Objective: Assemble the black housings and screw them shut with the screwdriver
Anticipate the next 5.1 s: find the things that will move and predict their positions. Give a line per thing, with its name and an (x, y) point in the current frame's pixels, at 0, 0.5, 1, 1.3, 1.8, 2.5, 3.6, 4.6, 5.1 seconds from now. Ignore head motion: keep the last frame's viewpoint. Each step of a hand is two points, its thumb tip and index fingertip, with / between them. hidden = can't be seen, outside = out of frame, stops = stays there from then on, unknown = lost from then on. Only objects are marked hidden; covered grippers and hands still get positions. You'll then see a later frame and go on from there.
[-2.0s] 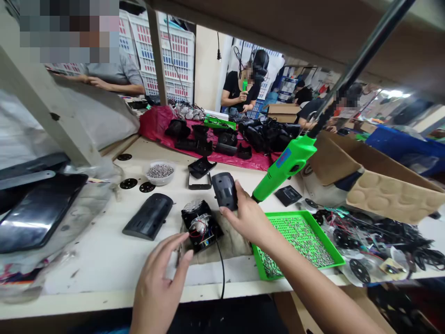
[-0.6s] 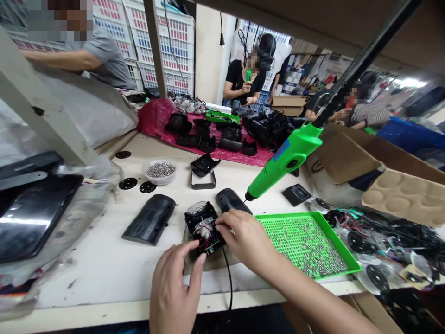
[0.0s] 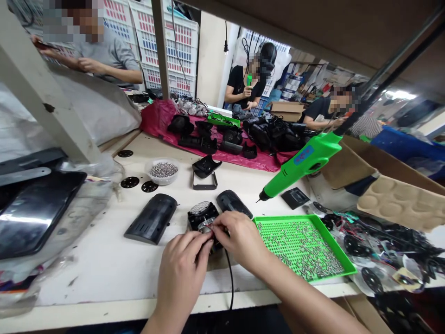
left hand: (209, 241)/(211, 236) (213, 258)/(216, 246) (212, 254)/(217, 245) (214, 252)/(218, 244) (218, 250)/(221, 245) (195, 239)/(186, 222) (215, 244)/(199, 224) (217, 241)/(198, 221) (213, 236)/(196, 222)
right hand: (215, 225)/(215, 230) (220, 215)/(219, 218) (220, 220)/(217, 225) (230, 228)/(232, 220) (236, 246)/(228, 243) (234, 234)/(224, 225) (228, 246)/(222, 229) (227, 241)/(223, 243) (219, 235)/(217, 238)

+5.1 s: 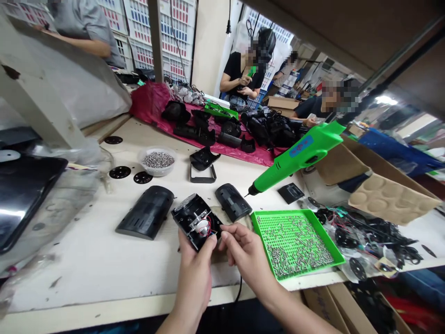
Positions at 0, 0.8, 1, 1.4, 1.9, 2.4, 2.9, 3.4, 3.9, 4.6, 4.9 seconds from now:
black housing with electronics and cord: (197, 223) (195, 222) (197, 223) (197, 222) (197, 225) (197, 223) (198, 225) (200, 226) (194, 237) stops
curved black housing cover: (233, 201) (233, 201) (233, 201) (233, 201) (233, 201) (236, 200) (232, 201) (239, 196) (207, 228) stops
left hand: (215, 231)/(195, 217) (215, 234)/(199, 218) (215, 237)/(200, 219) (216, 238)/(203, 220) (214, 238)/(202, 221) (214, 237)/(201, 220) (175, 228)/(196, 214) (167, 234)/(195, 214) (168, 240)/(194, 216) (169, 239)/(192, 215) (202, 240)/(193, 218)
right hand: (221, 230)/(218, 233) (224, 253)/(216, 232) (241, 221)/(236, 206) (219, 218)/(216, 215) (212, 217)/(215, 220) (233, 214)/(235, 196) (235, 218)/(242, 194) (238, 226)/(253, 192) (212, 258)/(224, 214) (214, 259)/(223, 214) (217, 262)/(223, 217)

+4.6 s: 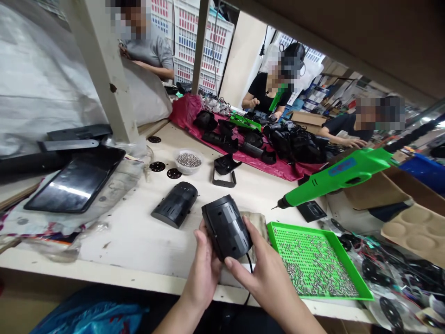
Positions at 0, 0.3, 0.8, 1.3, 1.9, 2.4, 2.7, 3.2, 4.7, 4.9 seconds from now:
black housing with electronics and cord: (211, 236) (211, 233) (218, 237) (210, 230) (249, 267) (251, 275) (243, 252) (242, 242) stops
curved black housing cover: (228, 228) (228, 229) (227, 227) (220, 222) (258, 261) (257, 271) (244, 243) (243, 236) stops
left hand: (197, 227)/(213, 212) (225, 233)/(214, 215) (241, 231)/(218, 213) (221, 219)/(221, 215) (263, 263)/(242, 231) (267, 268)/(245, 233) (253, 238)/(233, 215) (196, 160)/(196, 159) (239, 217)/(225, 204) (238, 215)/(225, 202)
right hand: (231, 256)/(243, 216) (233, 259)/(243, 219) (234, 265)/(246, 220) (229, 259)/(241, 216) (277, 240)/(269, 216) (251, 218)/(240, 230) (224, 203)/(229, 217) (197, 161)/(199, 158) (263, 218)/(260, 217) (265, 217)/(258, 217)

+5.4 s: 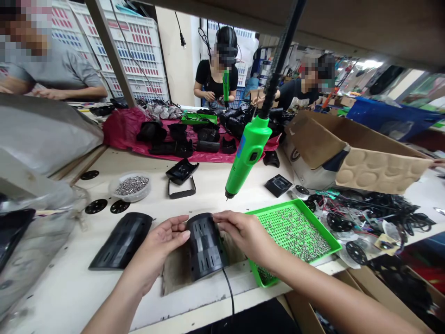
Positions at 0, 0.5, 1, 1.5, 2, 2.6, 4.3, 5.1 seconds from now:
black housing with electronics and cord: (206, 251) (206, 251) (206, 251) (206, 251) (206, 251) (206, 251) (190, 272) (194, 275)
curved black housing cover: (206, 245) (206, 245) (206, 245) (206, 245) (206, 245) (206, 245) (190, 265) (195, 268)
green electric screwdriver: (248, 156) (248, 156) (248, 156) (248, 156) (248, 156) (248, 156) (245, 160) (255, 188)
left hand: (193, 230)/(188, 218) (139, 184)/(135, 183) (145, 183)/(139, 186) (167, 261)/(161, 257) (184, 274)/(184, 282) (186, 278)/(189, 281) (183, 249)/(181, 239) (192, 250)/(183, 238)
right hand: (220, 224)/(211, 218) (227, 225)/(225, 221) (225, 248)/(224, 255) (222, 255)/(219, 260) (230, 273)/(215, 263) (232, 269)/(218, 257) (269, 148)/(236, 145) (221, 205)/(223, 187)

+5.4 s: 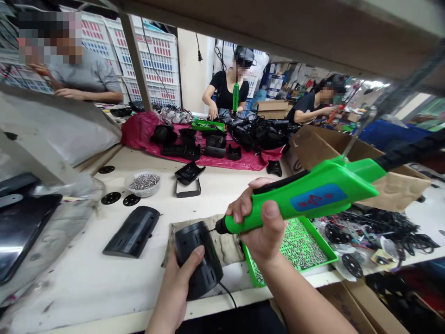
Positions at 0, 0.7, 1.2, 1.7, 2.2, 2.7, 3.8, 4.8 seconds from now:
green electric screwdriver: (302, 197) (279, 195) (315, 232) (264, 194) (262, 191) (251, 181) (324, 231) (295, 244)
left hand: (203, 241)/(193, 234) (206, 243)/(194, 233) (209, 249)/(197, 236) (204, 246)/(198, 235) (204, 246)/(197, 235) (204, 245)/(198, 235) (192, 254)/(181, 234) unknown
right hand: (264, 200)/(257, 187) (245, 201)/(240, 198) (238, 258)/(226, 222) (209, 220)/(204, 209) (217, 212)/(210, 196) (204, 206)/(199, 200) (266, 280)/(245, 207) (214, 303)/(200, 222)

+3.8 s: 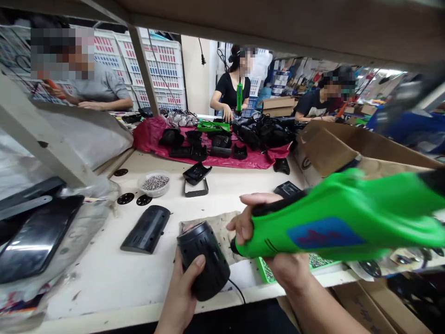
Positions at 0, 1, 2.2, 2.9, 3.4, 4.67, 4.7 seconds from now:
black housing with electronics and cord: (202, 265) hidden (202, 260) (189, 247) (201, 231) (167, 244) (168, 244)
curved black housing cover: (204, 261) hidden (202, 253) (190, 241) (194, 225) (170, 251) (171, 251)
green electric screwdriver: (330, 223) (287, 243) (300, 228) (347, 206) (348, 200) (302, 196) (303, 196)
right hand: (271, 266)/(250, 200) (222, 284)/(207, 215) (268, 250)/(252, 216) (323, 238)/(298, 200) (313, 233)/(292, 195) (276, 229)/(264, 196) (276, 230)/(264, 197)

